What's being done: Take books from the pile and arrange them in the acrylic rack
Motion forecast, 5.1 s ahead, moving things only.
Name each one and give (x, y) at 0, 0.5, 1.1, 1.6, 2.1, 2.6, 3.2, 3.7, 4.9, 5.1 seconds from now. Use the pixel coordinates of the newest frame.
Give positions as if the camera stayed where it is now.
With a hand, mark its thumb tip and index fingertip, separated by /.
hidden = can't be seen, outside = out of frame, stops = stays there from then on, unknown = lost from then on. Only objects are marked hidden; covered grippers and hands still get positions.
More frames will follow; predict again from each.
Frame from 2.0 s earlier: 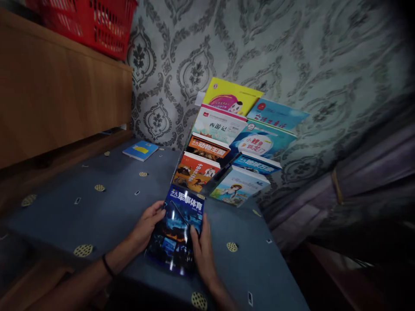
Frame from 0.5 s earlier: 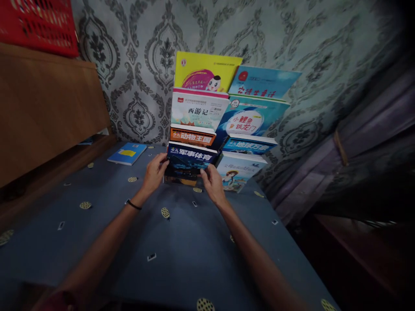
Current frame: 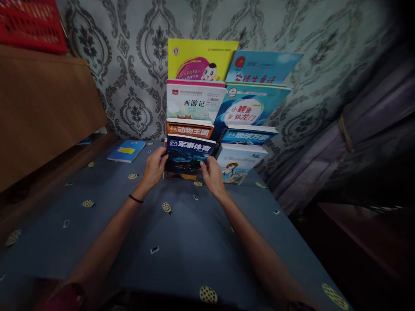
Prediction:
left hand: (168, 155)/(169, 155) (167, 158)/(168, 161) (169, 157)/(170, 152) (173, 147)/(170, 136) (170, 149)/(175, 137) (167, 149)/(173, 137) (165, 152)/(166, 135) (165, 154)/(164, 139) (168, 151)/(166, 136) (172, 151)/(178, 137)
right hand: (201, 161)/(203, 166) (202, 162)/(200, 163) (203, 164)/(201, 165) (202, 165)/(199, 165) (201, 165)/(198, 168) (205, 158)/(203, 141) (202, 155)/(197, 140) (201, 152)/(197, 142) (203, 153)/(203, 152) (204, 152)/(204, 153)

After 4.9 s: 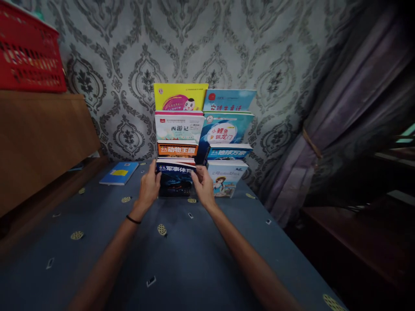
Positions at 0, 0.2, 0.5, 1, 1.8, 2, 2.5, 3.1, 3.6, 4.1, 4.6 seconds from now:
left hand: (160, 171)/(158, 157) (164, 171)/(169, 158) (165, 169)/(172, 159) (161, 168)/(163, 155) (157, 166)/(158, 166) (158, 166)/(157, 165) (157, 166)/(159, 166) (155, 158)/(157, 159) (158, 169)/(161, 168) stops

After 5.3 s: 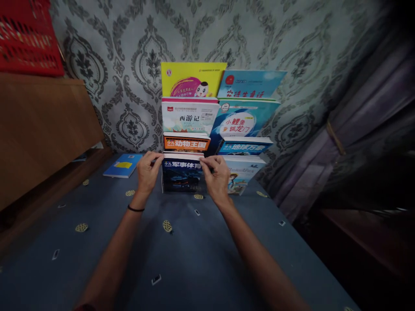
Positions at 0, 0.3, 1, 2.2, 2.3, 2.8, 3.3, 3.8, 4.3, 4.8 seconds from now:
dark blue military sports book: (183, 175) (183, 173) (182, 174) (184, 173) (184, 173) (187, 171) (178, 176) (174, 179) (174, 181) (176, 178)
left hand: (163, 155)/(165, 159) (164, 154)/(164, 160) (165, 161)/(167, 155) (168, 163)/(168, 152) (169, 163)/(169, 152) (169, 167)/(167, 156) (163, 166)/(164, 154) (157, 164)/(167, 157) (157, 164)/(167, 158) (160, 161)/(169, 155)
right hand: (203, 161)/(197, 161) (201, 159)/(196, 159) (196, 173)/(201, 160) (194, 177)/(200, 166) (195, 177)/(201, 165) (194, 179)/(205, 163) (195, 173)/(192, 158) (193, 172)/(189, 164) (186, 168)/(186, 165) (178, 165)/(179, 163)

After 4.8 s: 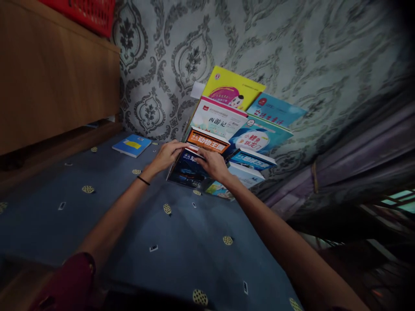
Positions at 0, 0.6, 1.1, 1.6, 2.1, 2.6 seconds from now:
dark blue military sports book: (190, 169) (205, 154) (243, 122) (226, 141) (214, 144) (213, 147)
orange-red book with horse illustrations: hidden (186, 176) (193, 169) (194, 170) (197, 169) (202, 171)
left hand: (181, 149)/(190, 147) (182, 150)/(189, 146) (186, 154)/(189, 149) (188, 156)/(190, 151) (190, 149)/(188, 146) (206, 144)/(197, 147)
right hand: (195, 158)/(195, 157) (217, 139)/(223, 144) (273, 104)/(276, 116) (229, 124)/(239, 126) (215, 130)/(226, 130) (218, 130)/(224, 130)

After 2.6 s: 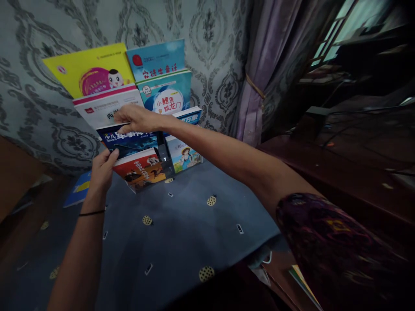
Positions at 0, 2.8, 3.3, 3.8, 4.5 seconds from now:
left hand: (121, 149)/(119, 155) (125, 171)/(119, 164) unknown
right hand: (121, 127)/(123, 123) (166, 170)/(159, 166) (164, 172)/(159, 163) (165, 171)/(160, 165) (164, 174)/(162, 168)

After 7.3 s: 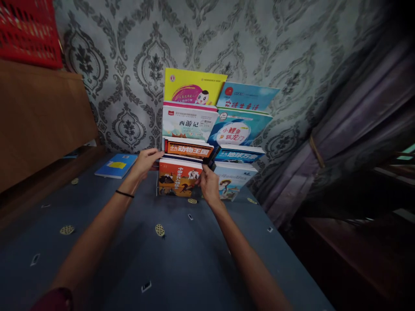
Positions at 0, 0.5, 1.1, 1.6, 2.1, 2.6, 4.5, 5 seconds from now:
left hand: (165, 152)/(158, 158) (163, 150)/(161, 157) (164, 168)/(165, 156) (162, 163)/(163, 154) (167, 155)/(170, 149) (166, 149)/(169, 146) (177, 148)/(175, 137) (176, 146)/(173, 138)

